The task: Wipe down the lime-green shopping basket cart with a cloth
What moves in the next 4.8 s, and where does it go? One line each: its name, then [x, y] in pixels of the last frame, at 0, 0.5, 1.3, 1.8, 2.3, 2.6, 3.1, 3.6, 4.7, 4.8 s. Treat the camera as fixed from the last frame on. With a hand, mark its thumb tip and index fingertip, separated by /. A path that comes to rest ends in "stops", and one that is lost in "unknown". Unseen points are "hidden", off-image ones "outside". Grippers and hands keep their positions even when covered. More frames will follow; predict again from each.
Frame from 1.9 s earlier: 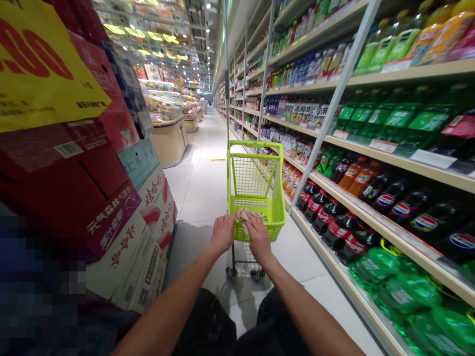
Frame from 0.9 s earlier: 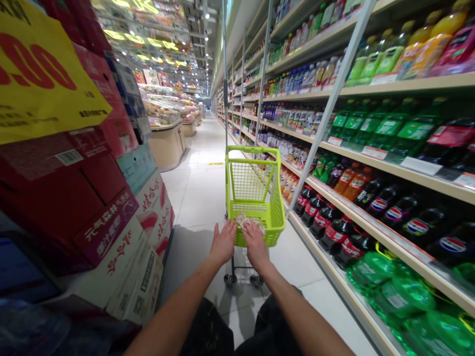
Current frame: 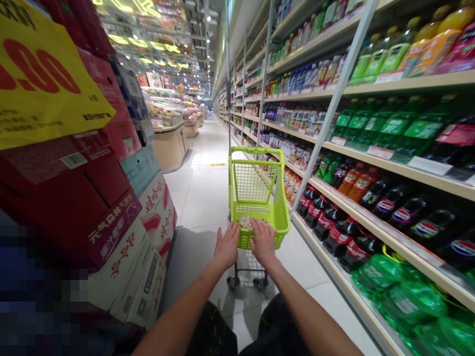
lime-green shopping basket cart: [258, 203] [258, 203] [258, 202] [256, 200] [248, 204] [250, 206] [241, 209] [238, 210] [242, 209] [241, 207]
small whitish cloth: [256, 222] [265, 227] [271, 226] [261, 227] [289, 225] [296, 235] [294, 228] [287, 222] [234, 200] [216, 199]
left hand: [231, 247]/[239, 227] [233, 247]/[241, 226] [234, 237]/[242, 228] [250, 242]/[257, 232] [268, 253]/[275, 236] [245, 226]/[253, 209] [233, 223]/[238, 205] [231, 228]/[235, 207] [207, 219]/[211, 199] [208, 219]/[212, 200]
right hand: [256, 237]/[250, 222] [270, 241]/[260, 228] [279, 236]/[270, 225] [270, 236]/[263, 224] [297, 235]/[288, 224] [307, 249]/[303, 233] [297, 240]/[290, 224] [296, 236]/[288, 220] [238, 206]/[234, 195] [225, 204]/[221, 194]

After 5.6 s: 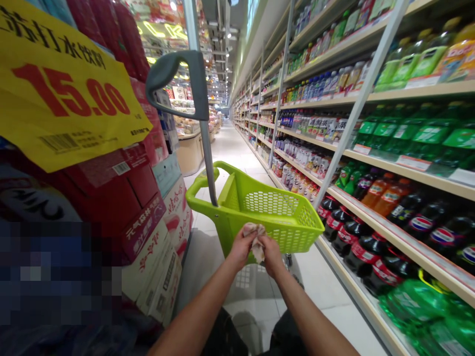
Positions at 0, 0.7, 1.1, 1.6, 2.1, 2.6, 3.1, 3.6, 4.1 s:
small whitish cloth: [256, 240] [215, 205] [233, 215] [248, 206] [276, 215] [289, 229] [284, 239] [305, 248] [287, 247]
left hand: [259, 230]/[256, 227] [211, 226]/[212, 226] [216, 231]/[217, 224] [235, 225]/[237, 209] [247, 233]/[252, 216] [257, 237]/[262, 219] [291, 247]/[289, 245] [261, 234]/[265, 218] [257, 242]/[264, 225]
right hand: [258, 234]/[253, 234] [224, 220]/[215, 212] [237, 229]/[228, 223] [255, 222]/[245, 214] [283, 231]/[272, 221] [297, 235]/[290, 224] [289, 247]/[287, 233] [314, 257]/[304, 243] [298, 252]/[286, 240]

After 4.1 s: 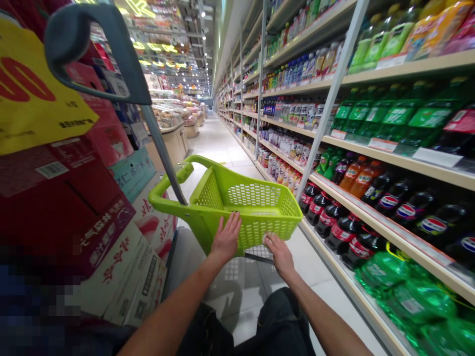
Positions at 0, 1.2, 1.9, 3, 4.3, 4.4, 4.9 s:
lime-green shopping basket cart: [229, 209] [231, 212] [228, 213] [226, 211] [228, 214] [228, 214] [228, 220]
small whitish cloth: [266, 239] [236, 248] [189, 210] [282, 214] [227, 212] [193, 210] [172, 186]
left hand: [234, 238]/[241, 220] [199, 253]/[205, 232] [179, 248]/[177, 225] [220, 233]/[224, 213] [167, 221]/[166, 200] [167, 222]/[167, 201] [172, 227]/[169, 203]
right hand: [277, 244]/[265, 233] [240, 247]/[227, 242] [203, 225]/[189, 216] [286, 225]/[277, 212] [239, 224]/[227, 208] [207, 216]/[192, 201] [180, 179]/[160, 174]

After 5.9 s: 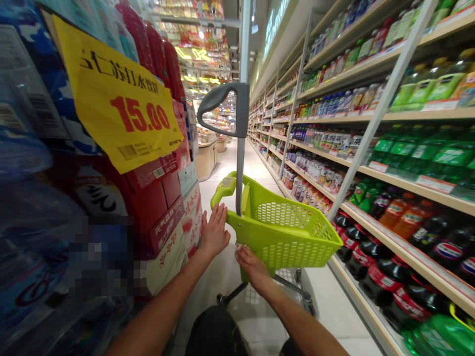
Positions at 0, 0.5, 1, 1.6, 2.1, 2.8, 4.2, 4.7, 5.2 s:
lime-green shopping basket cart: [272, 226] [274, 226] [271, 224] [269, 221] [270, 221] [280, 212] [275, 215] stops
small whitish cloth: [240, 251] [255, 217] [283, 227] [326, 236] [296, 233] [265, 217] [276, 206] [287, 205] [285, 209]
left hand: [226, 229]/[227, 206] [230, 229]/[231, 209] [259, 242]/[264, 224] [260, 240]/[264, 222] [264, 242]/[267, 223] [250, 218]/[253, 207] [257, 221]/[258, 204] [255, 223]/[257, 205] [286, 212]/[285, 200]
right hand: [241, 254]/[232, 248] [258, 230]/[249, 219] [294, 242]/[286, 224] [327, 249]/[317, 231] [311, 248]/[299, 229] [271, 230]/[266, 208] [295, 225]/[283, 206] [298, 220]/[286, 202] [288, 204]/[288, 189]

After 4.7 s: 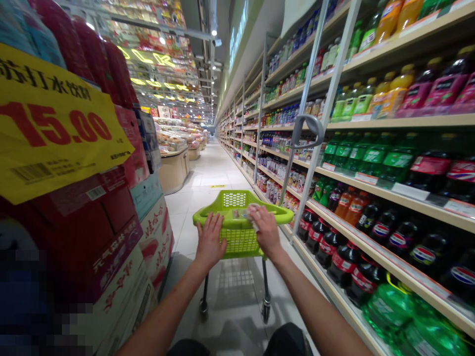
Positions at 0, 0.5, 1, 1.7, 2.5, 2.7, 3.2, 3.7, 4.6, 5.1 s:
small whitish cloth: [252, 214] [249, 219] [233, 219] [233, 217] [246, 221] [238, 220] [256, 220] [233, 224] [247, 223] [241, 221]
left hand: [222, 237]/[224, 218] [251, 222]/[250, 209] [225, 226]/[229, 217] [236, 221]/[239, 214] [243, 230]/[248, 221] [237, 227]/[241, 217] [247, 225]/[252, 217] [222, 230]/[227, 219] [236, 230]/[242, 219] [241, 230]/[244, 218]
right hand: [263, 228]/[251, 211] [251, 214]/[251, 198] [268, 221]/[267, 211] [277, 225]/[279, 209] [276, 230]/[277, 215] [275, 230]/[276, 214] [275, 231]/[274, 217] [274, 233]/[273, 218] [274, 235]/[274, 219] [275, 236]/[278, 219]

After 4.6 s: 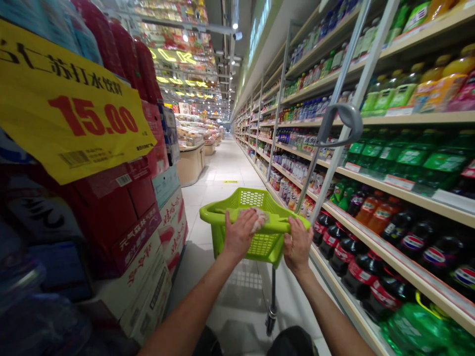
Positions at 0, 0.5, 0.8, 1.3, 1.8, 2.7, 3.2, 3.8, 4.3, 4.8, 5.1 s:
lime-green shopping basket cart: [251, 224] [252, 224] [252, 222] [252, 222] [250, 222] [254, 223] [257, 223] [259, 223] [264, 233] stops
small whitish cloth: [259, 220] [253, 217] [272, 216] [302, 214] [296, 216] [310, 220] [285, 212] [282, 211] [283, 223] [317, 228] [295, 233]
left hand: [248, 226]/[254, 215] [252, 225]/[256, 214] [261, 230]/[264, 213] [251, 232]/[249, 214] [249, 228]/[246, 213] [251, 228]/[249, 214] [239, 225]/[233, 214] [239, 228]/[234, 219] [253, 239]/[256, 226] [259, 245]/[266, 228] [258, 248]/[267, 230]
right hand: [286, 234]/[288, 218] [288, 235]/[291, 218] [260, 227]/[260, 209] [300, 224]/[293, 216] [296, 224]/[287, 216] [303, 227]/[299, 212] [285, 224]/[279, 210] [287, 220]/[280, 210] [290, 233]/[279, 222] [321, 242]/[309, 229] [296, 252]/[284, 243]

